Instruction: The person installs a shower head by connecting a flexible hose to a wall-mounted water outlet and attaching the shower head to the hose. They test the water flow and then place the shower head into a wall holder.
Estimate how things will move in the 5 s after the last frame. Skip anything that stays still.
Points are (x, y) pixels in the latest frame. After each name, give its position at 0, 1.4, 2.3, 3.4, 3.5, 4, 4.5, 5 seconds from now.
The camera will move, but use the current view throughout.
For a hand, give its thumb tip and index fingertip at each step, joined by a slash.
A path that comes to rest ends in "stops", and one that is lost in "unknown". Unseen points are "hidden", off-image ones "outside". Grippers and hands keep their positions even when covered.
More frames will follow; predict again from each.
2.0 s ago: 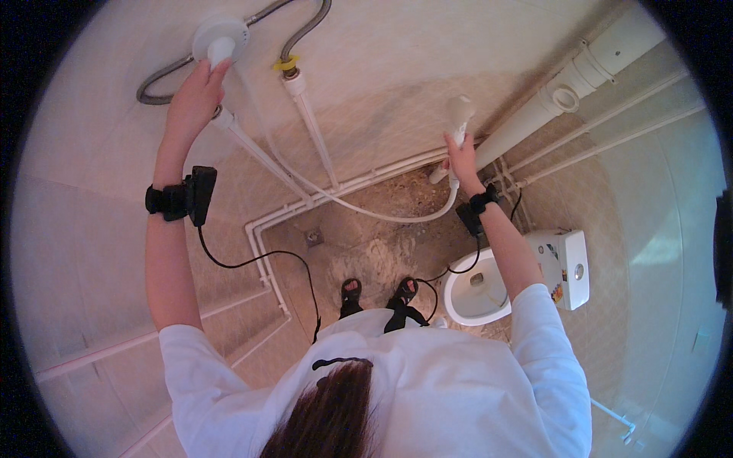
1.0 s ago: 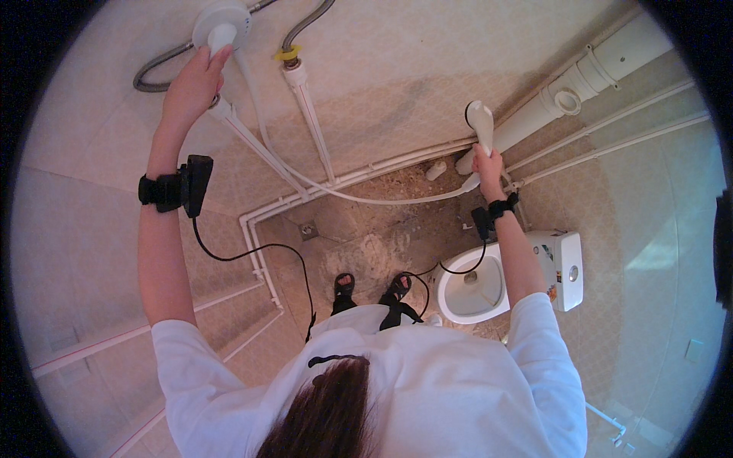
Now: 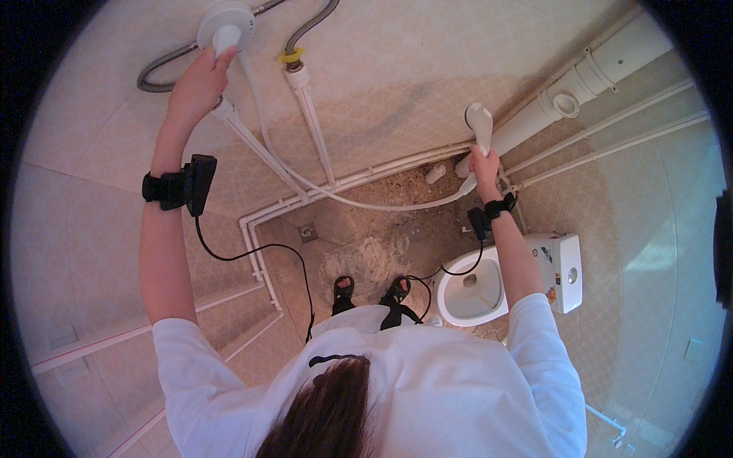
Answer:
white handheld shower head: (481, 131) (502, 178) (489, 161) (500, 149) (503, 146) (561, 170) (534, 156) (526, 154)
white flexible shower hose: (341, 200) (337, 199) (336, 203) (338, 197) (339, 196) (372, 191) (355, 197) (354, 200)
left hand: (234, 51)/(218, 71) (232, 51)/(221, 69) (226, 44)/(250, 49) stops
right hand: (473, 146)/(475, 151) (491, 171)/(490, 174) (478, 162)/(480, 164) (486, 161)/(486, 164) (489, 160)/(490, 163) (547, 172)/(546, 177) (522, 165)/(522, 171) (513, 166)/(513, 172)

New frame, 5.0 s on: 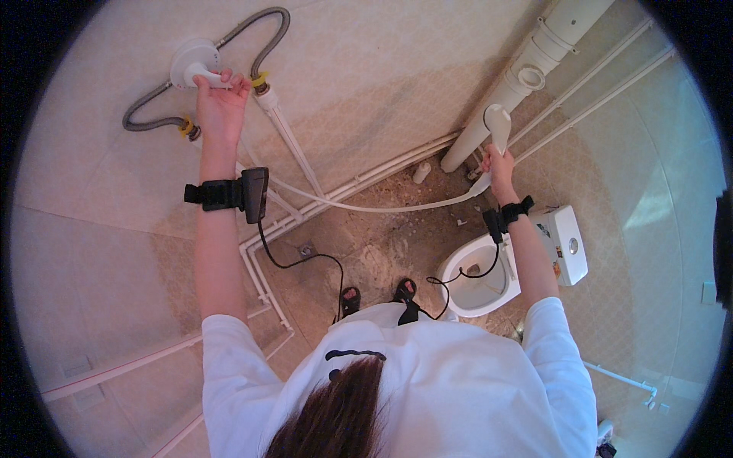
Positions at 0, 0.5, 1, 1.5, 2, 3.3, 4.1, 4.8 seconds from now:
white handheld shower head: (499, 132) (513, 135) (524, 132) (513, 132) (511, 152) (496, 173) (486, 192) (435, 186)
white faucet lever: (207, 77) (207, 80) (209, 80) (212, 76) (219, 69) (240, 58) stops
white flexible shower hose: (341, 206) (345, 202) (350, 197) (351, 198) (349, 195) (342, 179) (351, 196) (335, 167)
left hand: (194, 77)/(216, 76) (195, 80)/(215, 75) (196, 78)/(216, 73) (206, 73)/(226, 69) (211, 69)/(230, 66) (467, 132)/(480, 118) (480, 157)/(495, 161) (446, 199)/(430, 190)
right hand: (489, 146)/(490, 151) (504, 160)/(504, 162) (512, 159)/(513, 158) (501, 162)/(501, 161) (496, 182)/(497, 179) (483, 206)/(485, 204) (469, 221)/(470, 220) (426, 217)/(432, 206)

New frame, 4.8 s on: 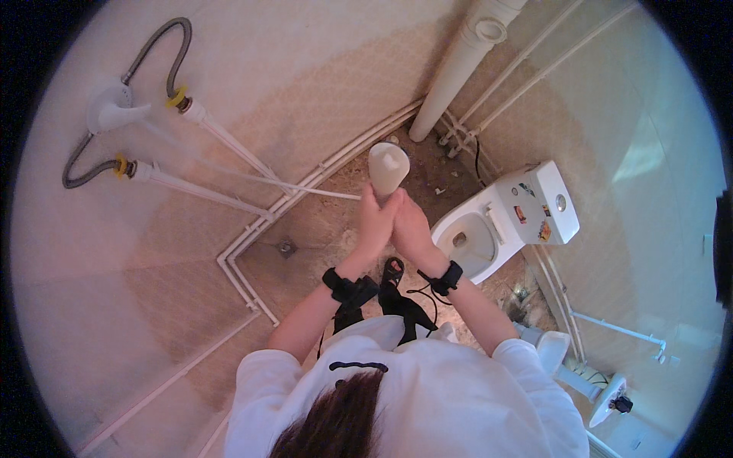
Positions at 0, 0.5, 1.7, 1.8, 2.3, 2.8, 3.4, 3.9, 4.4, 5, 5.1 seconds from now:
white handheld shower head: (386, 177) (372, 187) (371, 172) (368, 168) (423, 160) (469, 130) (459, 126) (461, 123) (458, 122) stops
white faucet lever: (124, 116) (124, 116) (124, 116) (124, 116) (124, 116) (121, 124) (113, 130) (112, 129) (109, 128) stops
white flexible shower hose: (269, 182) (262, 188) (264, 180) (265, 188) (272, 203) (300, 217) (298, 218) (297, 204) (289, 210) stops
left hand: (400, 192)/(382, 182) (379, 206)/(369, 187) (376, 190)/(373, 186) (371, 185)/(370, 184) (338, 170)/(348, 160) (119, 123)/(137, 104) (111, 125)/(126, 125) (110, 125)/(127, 124) (121, 121)/(128, 140) (119, 123)/(124, 146) (119, 123)/(124, 146)
right hand: (382, 215)/(387, 199) (404, 148)/(373, 164) (395, 139)/(383, 151) (393, 144)/(375, 152) (394, 180)/(396, 168) (447, 140)/(451, 144) stops

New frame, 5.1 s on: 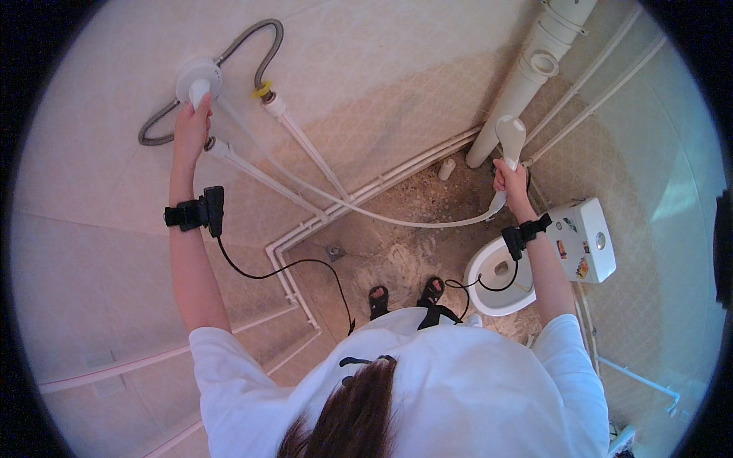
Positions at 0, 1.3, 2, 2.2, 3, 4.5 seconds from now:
white handheld shower head: (511, 143) (478, 166) (470, 163) (463, 163) (453, 160) (487, 152)
white flexible shower hose: (349, 206) (340, 222) (334, 225) (337, 216) (330, 219) (350, 216)
right hand: (497, 162)/(500, 167) (468, 182)/(474, 188) (459, 179)/(464, 184) (454, 180)/(457, 184) (441, 173)/(443, 180) (475, 151)/(483, 158)

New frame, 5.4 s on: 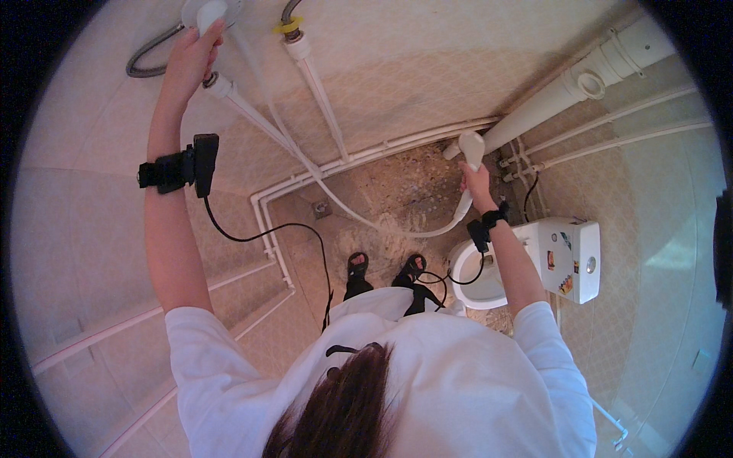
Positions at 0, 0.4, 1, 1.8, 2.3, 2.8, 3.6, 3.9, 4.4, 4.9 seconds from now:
white handheld shower head: (472, 155) (485, 158) (467, 151) (504, 152) (465, 155) (492, 154) (540, 193) (534, 190) (520, 186) (519, 185)
white flexible shower hose: (326, 191) (339, 192) (329, 190) (358, 167) (313, 205) (357, 165) (362, 168) (360, 174) (351, 179) (349, 177)
right hand: (461, 163)/(466, 167) (473, 161)/(477, 166) (456, 161)/(459, 165) (491, 161)/(493, 164) (457, 167)/(459, 170) (480, 165)/(484, 165) (532, 184)/(531, 186) (525, 183)/(525, 187) (508, 178)/(511, 181) (508, 178)/(510, 181)

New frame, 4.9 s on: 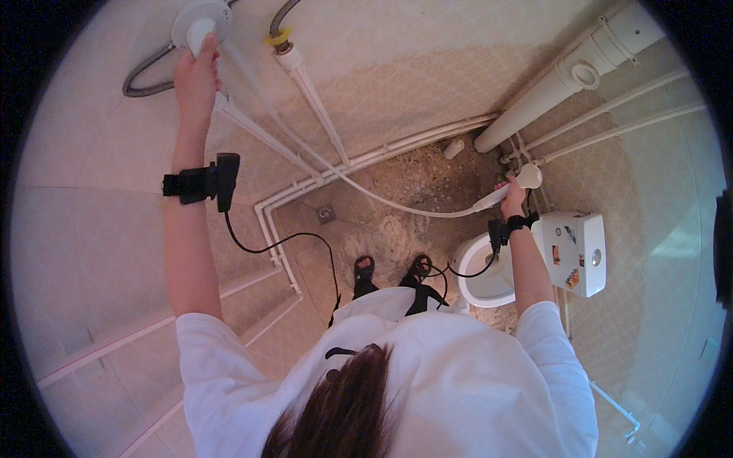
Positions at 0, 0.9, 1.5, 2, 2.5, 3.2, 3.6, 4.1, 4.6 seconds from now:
white handheld shower head: (520, 182) (514, 168) (482, 147) (501, 163) (502, 164) (499, 163) (499, 154) (503, 147) (480, 131)
white faucet lever: (199, 35) (215, 34) stops
left hand: (215, 34)/(216, 56) (195, 34)/(217, 33) stops
right hand: (509, 176)/(511, 179) (501, 168)/(502, 170) (468, 160)/(471, 161) (484, 167)/(487, 169) (485, 169)/(488, 171) (484, 168)/(486, 169) (484, 158)/(484, 161) (488, 153)/(490, 156) (468, 143)/(471, 145)

